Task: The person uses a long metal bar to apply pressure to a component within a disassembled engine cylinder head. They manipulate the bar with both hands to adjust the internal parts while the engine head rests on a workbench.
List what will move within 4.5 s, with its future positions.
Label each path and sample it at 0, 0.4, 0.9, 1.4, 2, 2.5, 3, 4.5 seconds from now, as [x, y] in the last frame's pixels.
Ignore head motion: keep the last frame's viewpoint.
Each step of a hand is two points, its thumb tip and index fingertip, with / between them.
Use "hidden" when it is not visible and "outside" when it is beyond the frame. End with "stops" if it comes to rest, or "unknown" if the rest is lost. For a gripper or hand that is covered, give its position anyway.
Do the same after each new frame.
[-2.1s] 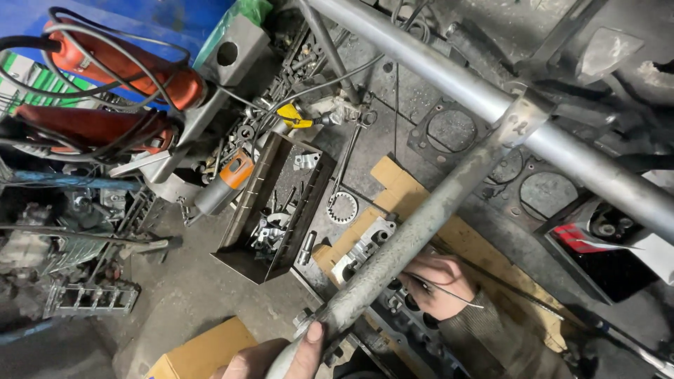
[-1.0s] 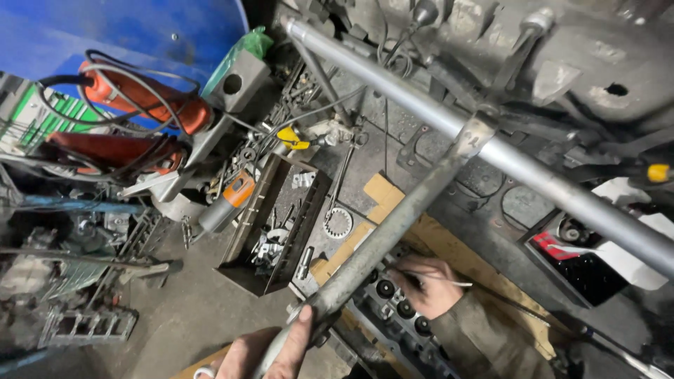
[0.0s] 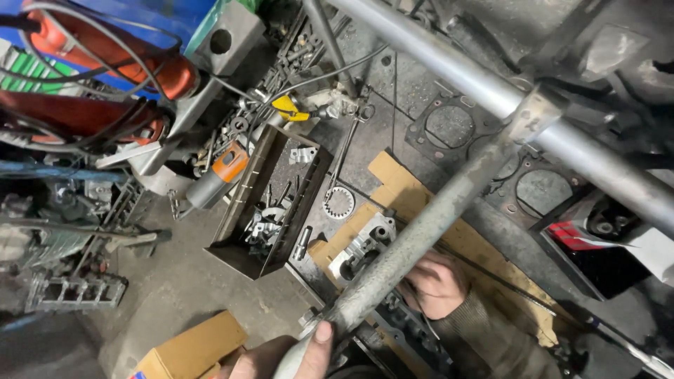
thin bent metal pick: [415, 290] [459, 270] [445, 269] [443, 271] [438, 292] [455, 295] [445, 301] [451, 274]
left hand: [329, 322]/[294, 324] [309, 342]/[332, 321] [321, 337]/[307, 321] [308, 351]/[334, 317] [294, 357]/[337, 315] [311, 333]/[294, 320] [292, 357]/[326, 314] [294, 344]/[320, 304]
right hand: [399, 279]/[398, 269] [407, 269]/[403, 254] [406, 265]/[403, 256] [400, 265]/[397, 252] [401, 266]/[397, 259] [406, 275]/[403, 264] [405, 274]/[402, 266] [405, 263]/[402, 258]

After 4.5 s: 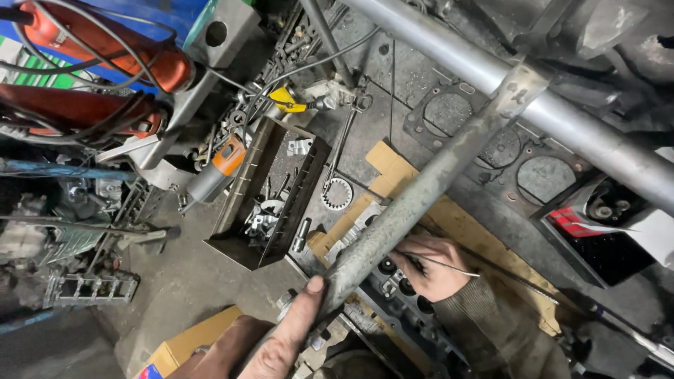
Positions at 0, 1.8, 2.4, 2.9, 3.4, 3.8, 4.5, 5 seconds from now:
long metal lever bar: [388, 232] hidden [366, 242] [362, 233] [392, 283] [376, 303] [308, 308] hidden
thin bent metal pick: [442, 264] [448, 273] [436, 273] [436, 270] [501, 236] [579, 307] [498, 187] [533, 51]
right hand: [397, 255]/[393, 251] [399, 261]/[395, 250] [398, 262]/[397, 257] [394, 259]/[396, 255] [441, 235]/[427, 232] [499, 273]/[473, 252] [468, 141]/[519, 65] [494, 23]/outside

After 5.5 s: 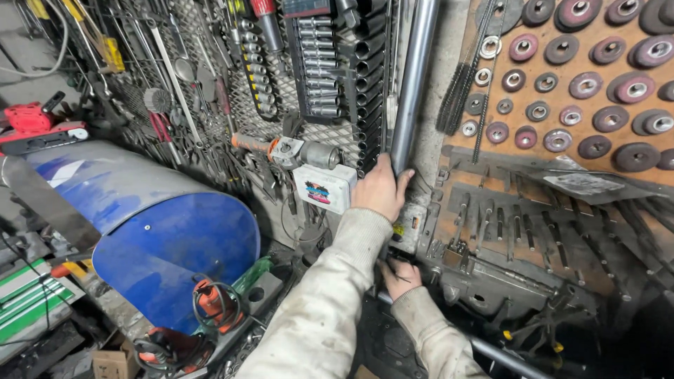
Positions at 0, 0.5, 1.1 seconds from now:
long metal lever bar: [405, 132] [381, 178] [381, 178]
thin bent metal pick: [407, 313] [420, 330] hidden
left hand: [411, 170]/[387, 166] [308, 314]/[295, 289] [377, 374]/[364, 340]
right hand: [380, 263]/[382, 263] [422, 363]/[420, 343] outside

